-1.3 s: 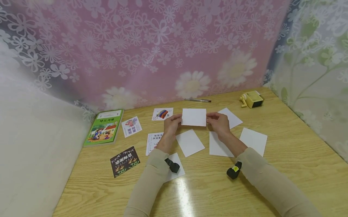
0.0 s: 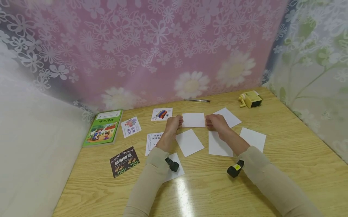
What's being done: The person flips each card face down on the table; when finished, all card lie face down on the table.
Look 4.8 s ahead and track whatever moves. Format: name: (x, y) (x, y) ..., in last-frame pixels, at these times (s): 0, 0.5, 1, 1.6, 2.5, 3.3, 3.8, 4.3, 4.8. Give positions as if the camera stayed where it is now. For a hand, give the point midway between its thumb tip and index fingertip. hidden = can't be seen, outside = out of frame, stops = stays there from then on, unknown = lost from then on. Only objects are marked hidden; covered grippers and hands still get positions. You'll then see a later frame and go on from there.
card with pink blossom branch: (154, 143) (154, 143) (154, 143) (154, 143) (153, 138) (155, 136) (155, 137) (158, 141) (159, 140)
left hand: (186, 118) (175, 119) (152, 128) (144, 136) (146, 136) stops
right hand: (209, 117) (199, 120) (178, 130) (173, 132) (167, 135) (168, 136) (171, 136) (172, 138) (169, 137)

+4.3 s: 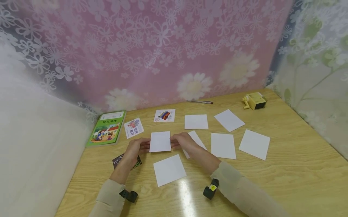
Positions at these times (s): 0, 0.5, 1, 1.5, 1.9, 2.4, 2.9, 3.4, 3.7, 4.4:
left hand: (152, 139) (149, 139) (128, 144) (110, 154) (110, 158) (114, 159) (117, 156) (115, 155) (118, 158) (120, 161)
right hand: (174, 139) (171, 138) (154, 143) (144, 148) (141, 150) (142, 151) (143, 154) (141, 155) (139, 156) (143, 152)

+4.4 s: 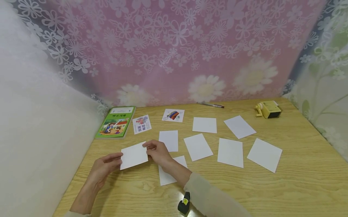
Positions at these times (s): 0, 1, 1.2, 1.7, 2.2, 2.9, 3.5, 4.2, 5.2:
dark card with flowers and white text: (134, 156) (136, 154) (136, 156) (129, 163) stops
left hand: (126, 156) (123, 155) (122, 155) (127, 136) (132, 128) (137, 123) (138, 121) (141, 120) (142, 124)
right hand: (149, 149) (149, 145) (151, 145) (155, 132) (155, 122) (156, 121) (156, 122) (158, 122) (158, 127)

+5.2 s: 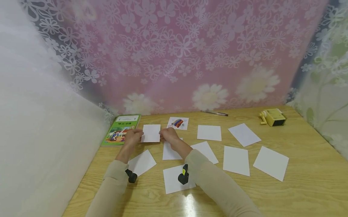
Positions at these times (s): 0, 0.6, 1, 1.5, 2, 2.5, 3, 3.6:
left hand: (147, 131) (151, 130) (163, 121) (174, 119) (170, 121) (170, 120) (169, 121) (170, 124)
right hand: (163, 133) (165, 131) (184, 123) (191, 122) (189, 123) (190, 122) (191, 121) (193, 122)

